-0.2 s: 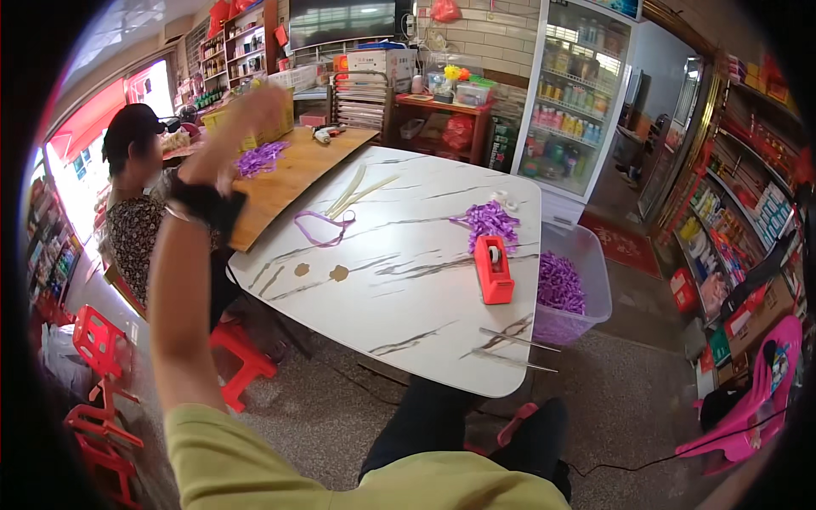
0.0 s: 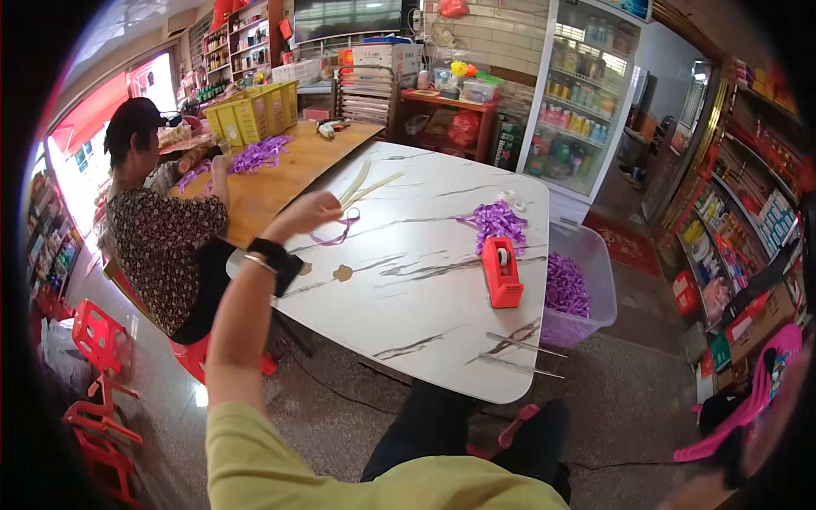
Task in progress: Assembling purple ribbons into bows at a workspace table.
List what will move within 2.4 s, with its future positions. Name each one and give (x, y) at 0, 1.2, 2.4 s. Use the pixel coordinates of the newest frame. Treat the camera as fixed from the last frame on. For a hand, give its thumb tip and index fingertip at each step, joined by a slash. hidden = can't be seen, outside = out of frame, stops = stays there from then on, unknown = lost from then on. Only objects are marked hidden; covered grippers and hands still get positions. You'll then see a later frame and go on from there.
purple ribbon loop: (335, 228) (457, 321) (525, 365)
left hand: (340, 213)/(338, 208) (436, 289)/(439, 294) (509, 343)/(506, 357)
right hand: (756, 392)/(759, 379) (531, 349)/(533, 327) (538, 363)/(531, 367)

